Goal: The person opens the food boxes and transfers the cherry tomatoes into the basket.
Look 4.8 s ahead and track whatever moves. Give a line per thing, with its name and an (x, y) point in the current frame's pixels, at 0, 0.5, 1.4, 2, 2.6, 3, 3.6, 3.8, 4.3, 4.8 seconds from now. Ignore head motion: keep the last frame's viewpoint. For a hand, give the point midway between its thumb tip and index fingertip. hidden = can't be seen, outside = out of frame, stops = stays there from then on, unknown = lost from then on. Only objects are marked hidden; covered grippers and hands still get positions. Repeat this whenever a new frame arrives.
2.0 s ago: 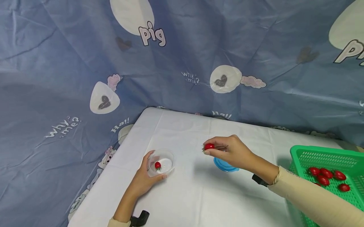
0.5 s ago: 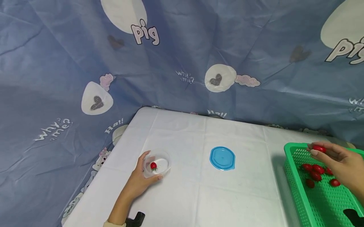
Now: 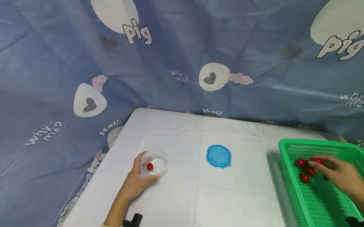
red cherry tomato: (317, 161) (302, 163) (298, 167) (297, 171) stops
right hand: (307, 159) (292, 163) (294, 168) (293, 140) (203, 138) (155, 159) (146, 168) stops

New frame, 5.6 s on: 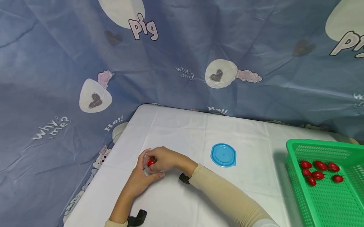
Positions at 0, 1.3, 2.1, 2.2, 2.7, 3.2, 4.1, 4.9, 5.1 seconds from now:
red cherry tomato: (151, 163) (179, 156) (216, 156) (221, 157) (268, 151) (315, 163) (319, 172) (314, 168) (314, 168)
right hand: (146, 168) (172, 161) (208, 161) (214, 161) (258, 153) (303, 161) (313, 176) (308, 167) (311, 166)

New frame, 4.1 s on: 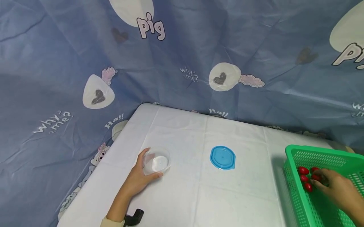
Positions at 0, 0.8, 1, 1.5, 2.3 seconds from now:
right hand: (310, 182) (306, 172) (309, 172) (317, 168) (313, 162)

